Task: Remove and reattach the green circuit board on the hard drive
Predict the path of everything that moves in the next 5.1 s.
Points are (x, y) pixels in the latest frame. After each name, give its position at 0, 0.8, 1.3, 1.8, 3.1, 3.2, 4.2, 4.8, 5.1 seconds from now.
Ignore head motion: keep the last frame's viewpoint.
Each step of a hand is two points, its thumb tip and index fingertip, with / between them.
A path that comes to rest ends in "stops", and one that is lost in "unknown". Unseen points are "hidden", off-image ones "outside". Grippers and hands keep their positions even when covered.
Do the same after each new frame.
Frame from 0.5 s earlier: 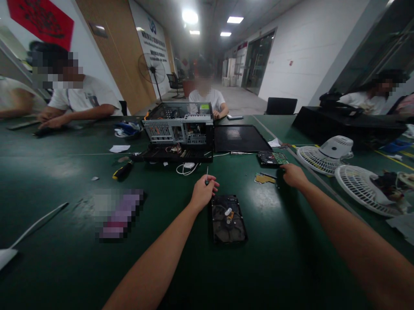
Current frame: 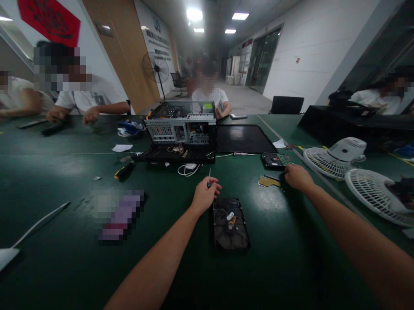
black hard drive: (230, 224) (230, 224) (230, 224) (230, 224) (230, 224) (230, 224) (228, 200) stops
green circuit board: (270, 182) (270, 182) (270, 182) (270, 182) (270, 182) (270, 182) (259, 184) (256, 181) (256, 181)
small dark green screwdriver: (209, 182) (209, 181) (209, 181) (210, 181) (213, 187) (217, 191) (203, 179) stops
left hand: (216, 183)/(218, 181) (216, 183)/(218, 181) (217, 183)/(218, 181) (217, 184)/(218, 182) (218, 195)/(217, 193) (221, 200)/(217, 198) (214, 178)/(213, 178) stops
right hand: (288, 173)/(286, 172) (292, 181)/(281, 179) (290, 193)/(280, 188) (255, 185)/(245, 179) (255, 202)/(245, 195) (254, 207)/(242, 194) (253, 183)/(256, 177) (251, 187)/(256, 187) (254, 188)/(259, 184)

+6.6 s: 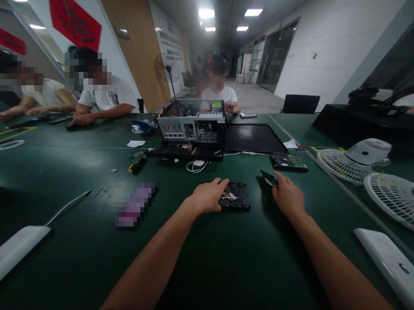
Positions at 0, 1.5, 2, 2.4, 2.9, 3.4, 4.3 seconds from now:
black hard drive: (233, 195) (242, 201) (239, 199) (239, 196) (238, 194) (235, 191) (235, 191)
green circuit board: (269, 177) (247, 188) (245, 192) (243, 194) (241, 196) (244, 192) (245, 194)
small dark green screwdriver: (223, 198) (231, 186) (233, 190) (232, 190) (232, 190) (245, 204) (234, 191)
left hand: (220, 209)/(230, 180) (240, 190)/(240, 191) (239, 195)/(238, 193) (237, 196)/(237, 194) (235, 195)/(235, 191) (243, 207)/(247, 203) (239, 198)/(241, 192)
right hand: (275, 184)/(275, 172) (254, 191)/(252, 185) (252, 193)/(251, 188) (251, 195)/(251, 190) (249, 195)/(249, 182) (249, 194)/(249, 185) (251, 195)/(250, 186)

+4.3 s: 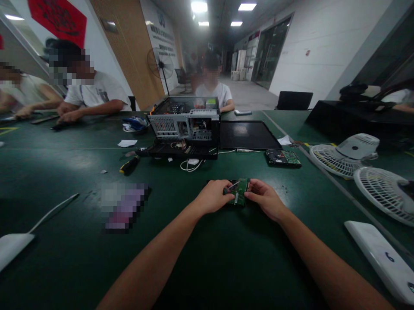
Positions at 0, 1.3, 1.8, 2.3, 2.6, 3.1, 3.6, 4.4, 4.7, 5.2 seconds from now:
black hard drive: (230, 193) (230, 193) (230, 193) (230, 193) (217, 192) (222, 190) stops
small dark green screwdriver: (228, 189) (230, 196) (232, 199) (238, 190) (259, 182) (305, 181) (289, 184) (295, 183) (291, 183) (290, 183)
left hand: (234, 196)/(235, 189) (234, 201)/(234, 196) (234, 204)/(233, 198) (251, 186)/(254, 184) (250, 195)/(247, 186) (245, 211)/(244, 194) (248, 214)/(247, 195) stops
right hand: (245, 193)/(245, 183) (241, 193)/(241, 183) (241, 192)/(241, 184) (237, 205)/(235, 192) (253, 188)/(251, 181) (300, 180)/(299, 182) (280, 184)/(285, 183) (285, 185)/(286, 183) (285, 184)/(284, 182) (285, 183)/(283, 184)

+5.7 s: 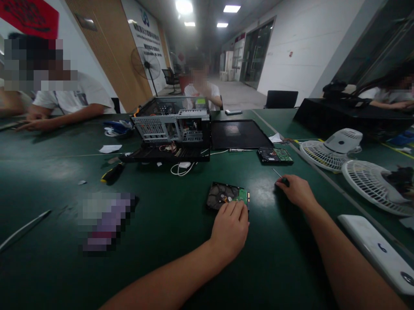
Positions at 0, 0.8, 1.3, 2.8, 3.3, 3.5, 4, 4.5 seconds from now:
black hard drive: (224, 196) (225, 200) (224, 194) (222, 193) (223, 193) (222, 193) (224, 190) (226, 187)
small dark green screwdriver: (284, 180) (283, 181) (282, 180) (253, 191) (253, 192) (255, 189) (263, 180) (269, 178)
left hand: (249, 221)/(248, 206) (245, 222)/(244, 206) (242, 218)/(242, 204) (241, 218)/(241, 202) (241, 218)/(241, 201) (241, 218)/(242, 202) (239, 217)/(241, 200) (233, 215)/(238, 197)
right hand: (279, 182)/(279, 183) (278, 182)/(279, 183) (278, 182)/(279, 183) (246, 190)/(245, 191) (245, 191)/(245, 192) (247, 188)/(247, 186) (259, 182)/(262, 175) (265, 175)/(269, 173)

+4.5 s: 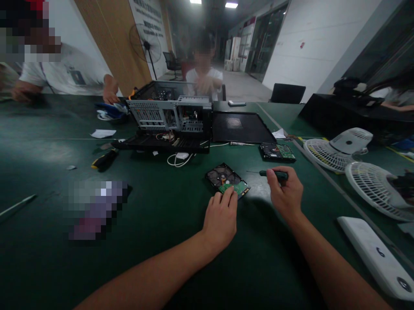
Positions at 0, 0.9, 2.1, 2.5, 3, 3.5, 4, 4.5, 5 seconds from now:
small dark green screwdriver: (272, 174) (267, 173) (264, 175) (263, 175) (265, 173) (265, 172) stops
right hand: (269, 170)/(272, 168) (261, 176)/(273, 162) (260, 179)/(267, 162) (259, 180)/(266, 162) (265, 176)/(274, 157) (261, 176)/(276, 165) (263, 177)/(272, 161) (264, 175)/(271, 159) (262, 176)/(275, 164)

